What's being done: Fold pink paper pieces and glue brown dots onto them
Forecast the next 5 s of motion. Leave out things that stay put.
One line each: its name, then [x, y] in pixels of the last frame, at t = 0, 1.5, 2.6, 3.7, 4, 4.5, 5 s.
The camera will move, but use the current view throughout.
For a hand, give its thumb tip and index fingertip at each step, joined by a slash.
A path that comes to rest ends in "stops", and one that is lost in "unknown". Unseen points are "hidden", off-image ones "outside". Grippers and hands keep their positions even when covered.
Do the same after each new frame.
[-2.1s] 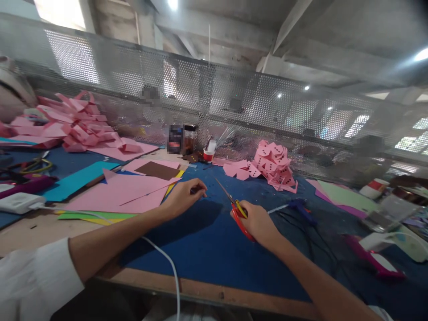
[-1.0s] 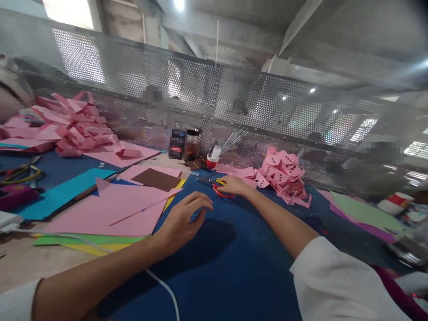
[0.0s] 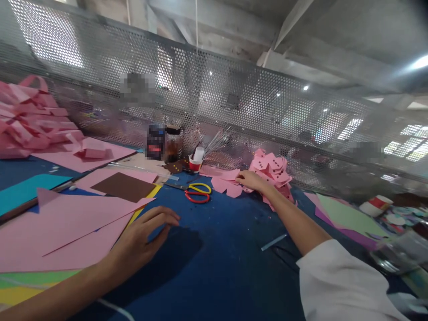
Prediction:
notched pink paper piece: [227, 185] [190, 214] [175, 217] [177, 229] stops
blue hot glue gun: hidden [294, 228] [251, 220] [223, 241] stops
left hand: [170, 227]/[179, 228] [174, 219]/[176, 214] [162, 216]/[168, 213] [162, 228]/[170, 222] stops
right hand: [238, 180]/[236, 181] [304, 244]/[309, 235] [229, 244]/[227, 236] [210, 263]/[218, 256] [213, 261]/[219, 254] [217, 262]/[219, 254] [219, 262]/[221, 255]

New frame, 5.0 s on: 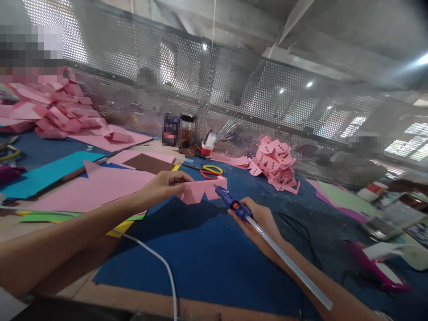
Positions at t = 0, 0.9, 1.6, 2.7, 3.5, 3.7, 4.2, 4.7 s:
notched pink paper piece: [203, 189] [202, 190] [202, 189] [174, 157] [174, 161] stops
blue hot glue gun: [236, 205] [236, 205] [236, 206] [229, 182] [228, 192] stops
left hand: [192, 187]/[197, 185] [191, 187]/[196, 186] [192, 186]/[196, 185] [164, 160]/[166, 160] [162, 163]/[165, 163] stops
right hand: [236, 216]/[237, 211] [237, 216]/[238, 212] [236, 215]/[238, 213] [222, 193]/[226, 198] [224, 204]/[229, 208] stops

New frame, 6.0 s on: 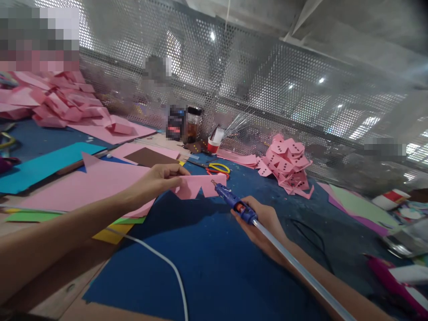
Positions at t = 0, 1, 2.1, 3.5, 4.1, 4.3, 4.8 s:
blue hot glue gun: [238, 205] [240, 204] [238, 205] [237, 205] [238, 205] [238, 205] [246, 197]
right hand: [238, 217]/[237, 209] [239, 214]/[239, 209] [238, 217]/[239, 212] [239, 217]/[242, 214] [238, 217]/[242, 215] [237, 216]/[243, 216] [237, 207]/[241, 214]

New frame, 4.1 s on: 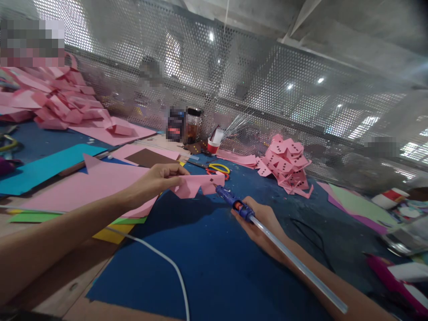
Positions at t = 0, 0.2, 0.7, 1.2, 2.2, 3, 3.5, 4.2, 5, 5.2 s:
notched pink paper piece: [199, 185] [199, 184] [198, 183] [192, 171] [190, 171] [191, 173] [196, 180] [198, 184] stops
blue hot glue gun: [237, 205] [237, 205] [246, 197] [246, 193] [236, 205] [240, 200] [244, 200] [240, 203] stops
left hand: [186, 181]/[191, 182] [186, 180]/[190, 182] [187, 179]/[190, 180] [179, 172]/[185, 171] [177, 170]/[182, 169] [180, 171]/[183, 171] [182, 179]/[187, 178] [187, 180]/[189, 182] stops
right hand: [238, 217]/[242, 214] [237, 216]/[243, 215] [236, 207]/[241, 213] [237, 206]/[240, 211] [233, 218]/[236, 225] [233, 214]/[236, 216] [235, 213]/[241, 218] stops

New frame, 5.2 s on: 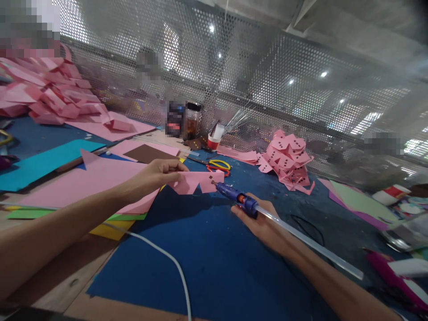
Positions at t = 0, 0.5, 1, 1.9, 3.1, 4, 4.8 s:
notched pink paper piece: [199, 181] [197, 179] [197, 179] [197, 178] [197, 179] [196, 177] [180, 153]
blue hot glue gun: [240, 200] [240, 201] [239, 201] [239, 201] [238, 201] [244, 196] [233, 189]
left hand: [187, 177]/[190, 178] [186, 175]/[188, 176] [186, 174]/[188, 177] [186, 174]/[187, 175] [186, 174]/[187, 175] [184, 173]/[187, 175] [167, 157]/[169, 159]
right hand: [235, 208]/[243, 213] [235, 209]/[242, 214] [234, 209]/[241, 213] [235, 209]/[243, 214] [235, 210]/[244, 215] [237, 207]/[244, 214] [227, 201]/[232, 207]

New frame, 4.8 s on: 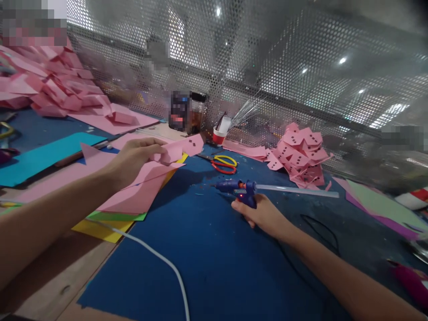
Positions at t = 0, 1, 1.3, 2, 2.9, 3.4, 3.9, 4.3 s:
notched pink paper piece: [182, 148] [186, 154] [186, 153] [186, 154] [194, 164] [201, 172] stops
blue hot glue gun: [240, 189] [233, 192] [233, 192] [233, 191] [253, 191] [254, 203] [249, 205] [248, 206]
left hand: [168, 152]/[170, 154] [170, 155]/[173, 155] [170, 155]/[173, 156] [171, 155]/[175, 154] [179, 165]/[185, 165] [188, 169]/[190, 172] stops
right hand: [233, 202]/[239, 208] [229, 203]/[230, 208] [229, 203]/[230, 207] [229, 202]/[231, 208] [240, 203]/[243, 208] [246, 213]/[254, 222] [243, 216]/[249, 218] [243, 216]/[251, 218]

